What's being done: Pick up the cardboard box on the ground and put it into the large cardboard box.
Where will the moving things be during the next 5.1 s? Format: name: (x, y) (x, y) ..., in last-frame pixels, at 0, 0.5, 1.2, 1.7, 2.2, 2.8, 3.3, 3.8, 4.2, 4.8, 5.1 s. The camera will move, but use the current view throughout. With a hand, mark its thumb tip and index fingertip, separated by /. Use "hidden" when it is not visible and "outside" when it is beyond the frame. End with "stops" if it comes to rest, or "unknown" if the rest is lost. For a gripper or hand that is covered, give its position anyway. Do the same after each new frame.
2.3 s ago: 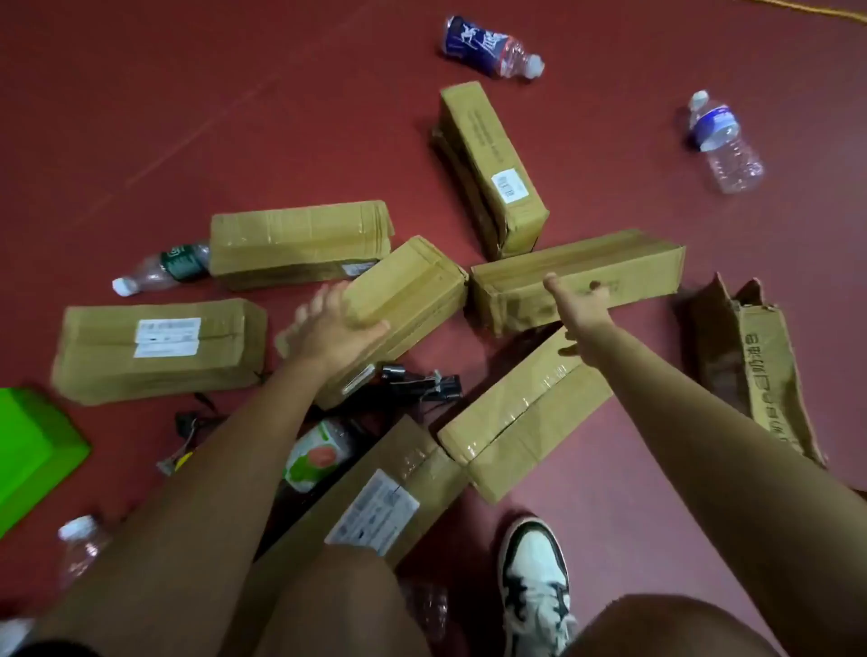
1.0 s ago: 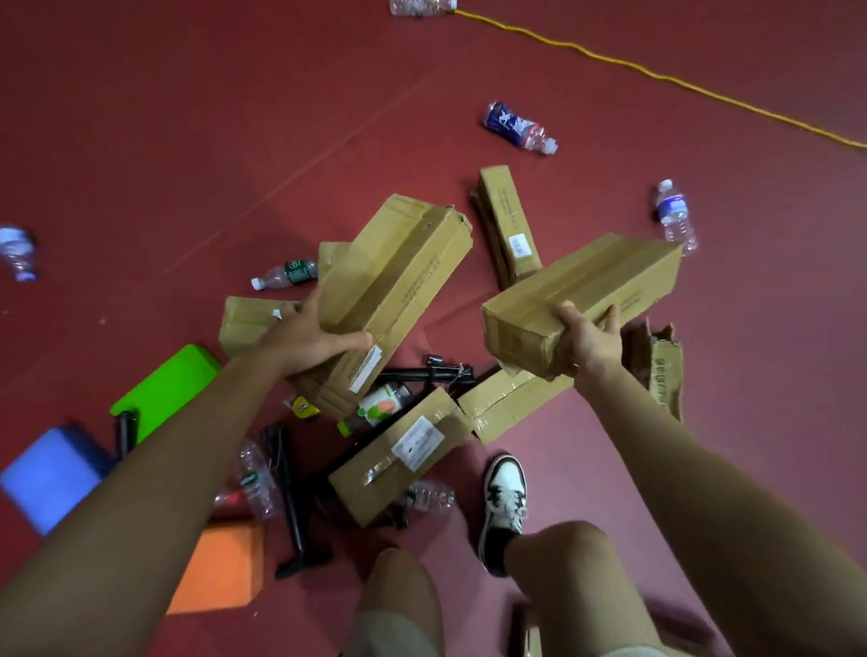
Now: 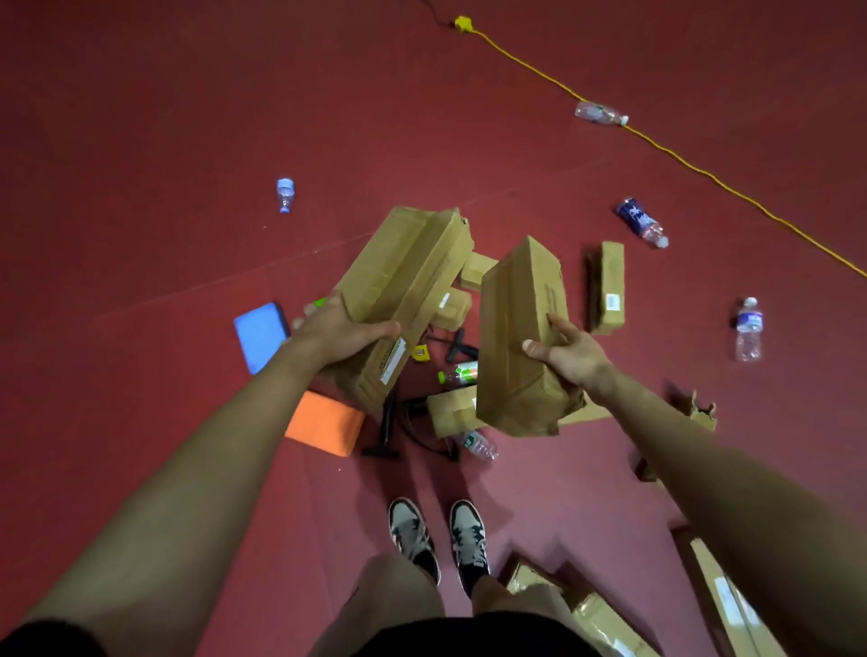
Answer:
long cardboard box with small white label: (400, 298) (87, 420) outside outside outside outside outside outside outside outside outside
long plain cardboard box with brown tape: (524, 336) (262, 380) outside outside outside outside outside outside outside outside outside
left hand: (403, 324)/(352, 288) (101, 442)/(43, 441) outside outside outside outside outside outside outside outside outside
right hand: (518, 347)/(545, 317) (253, 392)/(279, 338) outside outside outside outside outside outside outside outside outside

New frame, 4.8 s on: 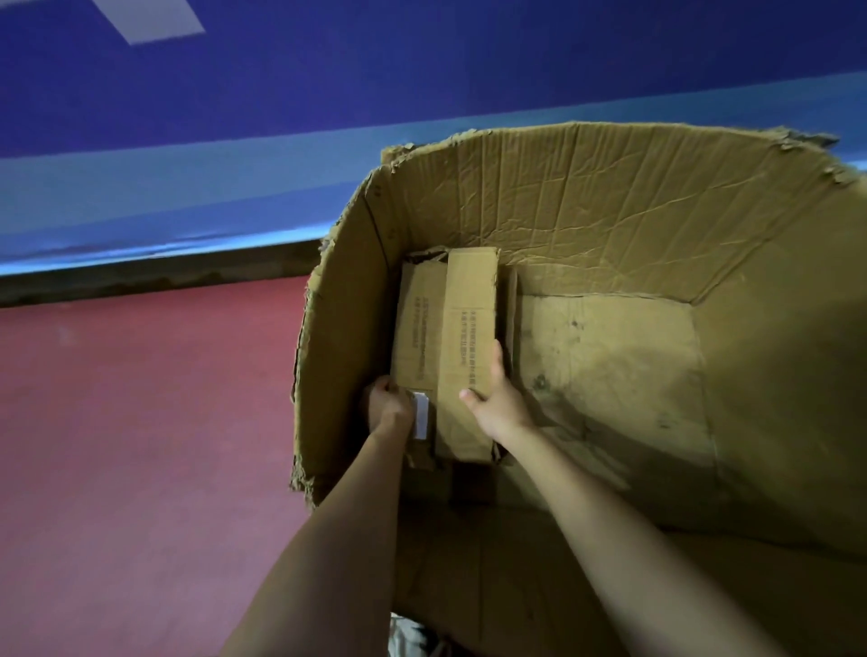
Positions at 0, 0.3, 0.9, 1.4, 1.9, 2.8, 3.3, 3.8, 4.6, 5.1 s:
long cardboard box with small white label: (420, 350) (418, 343) (321, 436) (321, 436) (321, 436) (321, 436) hidden hidden hidden hidden
left hand: (399, 387)/(397, 379) (398, 381)/(383, 367) (414, 336)/(433, 324) unknown
right hand: (464, 391)/(497, 339) (463, 388)/(497, 338) (583, 392)/(555, 383) unknown

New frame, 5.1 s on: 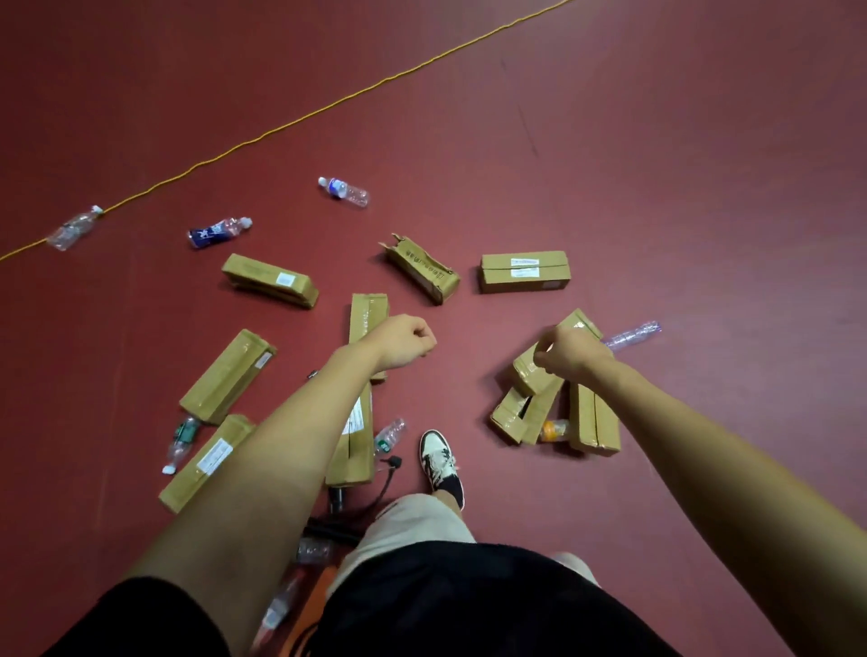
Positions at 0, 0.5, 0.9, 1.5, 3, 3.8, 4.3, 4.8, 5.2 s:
torn cardboard box with Chinese print: (421, 268) (421, 268) (421, 268) (426, 268) (440, 224) (484, 115) (628, 195) outside outside
taped cardboard box with split barcode label: (524, 271) (524, 271) (524, 271) (526, 270) (485, 240) (547, 179) (668, 301) outside outside
left hand: (431, 340)/(432, 349) (441, 212)/(445, 218) (438, 232)/(428, 226) (421, 266)/(407, 267) (435, 218)/(423, 213) (481, 103)/(478, 71) (644, 172)/(667, 133) outside outside
right hand: (541, 357)/(537, 358) (526, 230)/(524, 235) (504, 246)/(521, 242) (479, 267)/(491, 262) (486, 220)/(499, 215) (565, 128)/(589, 133) (720, 249)/(758, 271) outside outside

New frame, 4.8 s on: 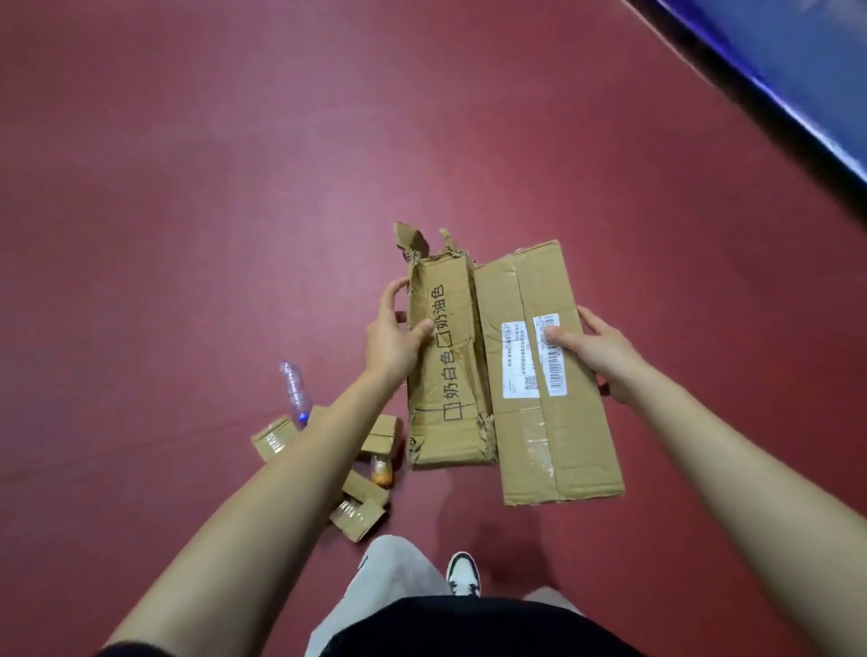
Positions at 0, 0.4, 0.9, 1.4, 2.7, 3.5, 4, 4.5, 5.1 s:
torn cardboard box with Chinese print: (447, 359) (598, 287) (816, 281) outside outside outside outside outside outside
taped cardboard box with split barcode label: (545, 373) (687, 334) outside outside outside outside outside outside outside
left hand: (430, 320)/(410, 279) (604, 247)/(598, 210) (857, 239)/(865, 205) outside outside outside outside outside outside
right hand: (541, 330)/(573, 306) (709, 292)/(738, 292) outside outside outside outside outside outside outside

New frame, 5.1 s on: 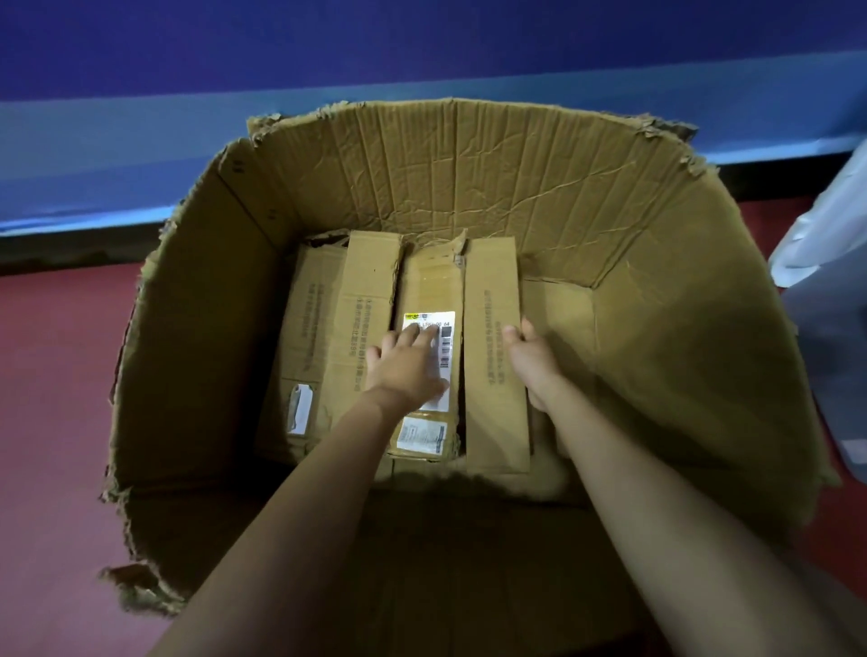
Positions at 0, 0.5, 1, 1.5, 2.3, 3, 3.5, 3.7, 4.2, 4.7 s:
torn cardboard box with Chinese print: (429, 350) (437, 333) (447, 312) (432, 336) (421, 347) (428, 309) stops
taped cardboard box with split barcode label: (494, 355) (505, 349) (539, 351) (498, 350) (476, 348) (475, 326) stops
left hand: (448, 378)/(434, 317) (428, 434)/(470, 369) (421, 396)/(421, 346) (457, 414)/(401, 376) (399, 444)/(394, 360) unknown
right hand: (510, 325)/(515, 312) (512, 329)/(524, 321) (566, 331)/(575, 327) (515, 340)/(529, 313) (483, 349)/(501, 327) unknown

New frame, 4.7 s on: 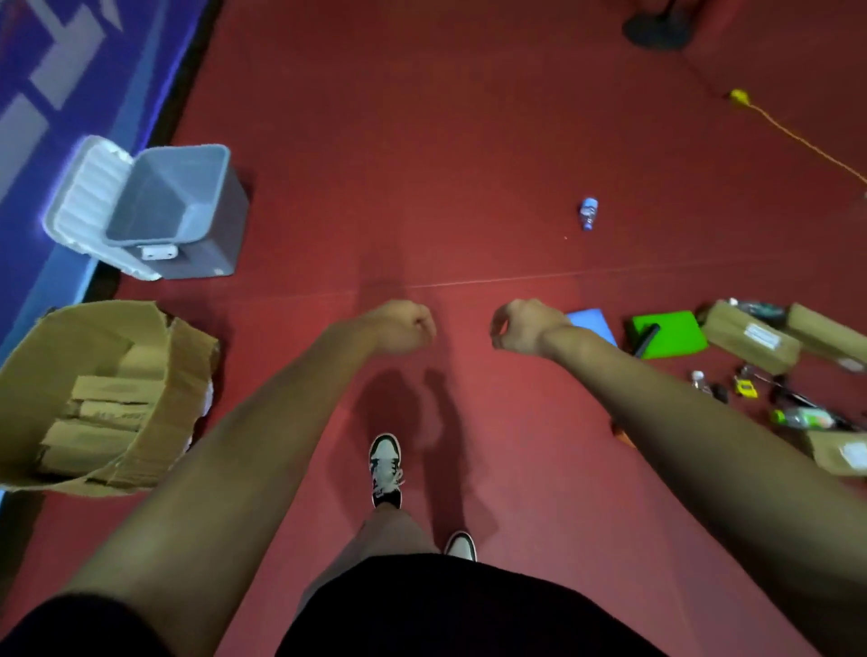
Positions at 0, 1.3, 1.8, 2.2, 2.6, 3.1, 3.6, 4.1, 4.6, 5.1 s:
cardboard box with large shipping label: (840, 452) (840, 452) (840, 452) (840, 452) (840, 452) (845, 459) (831, 460) outside outside outside
left hand: (419, 333)/(429, 339) outside outside outside outside outside/(843, 432) (849, 452)/(831, 437) outside outside outside
right hand: (495, 339)/(492, 333) outside outside outside outside outside outside outside outside outside

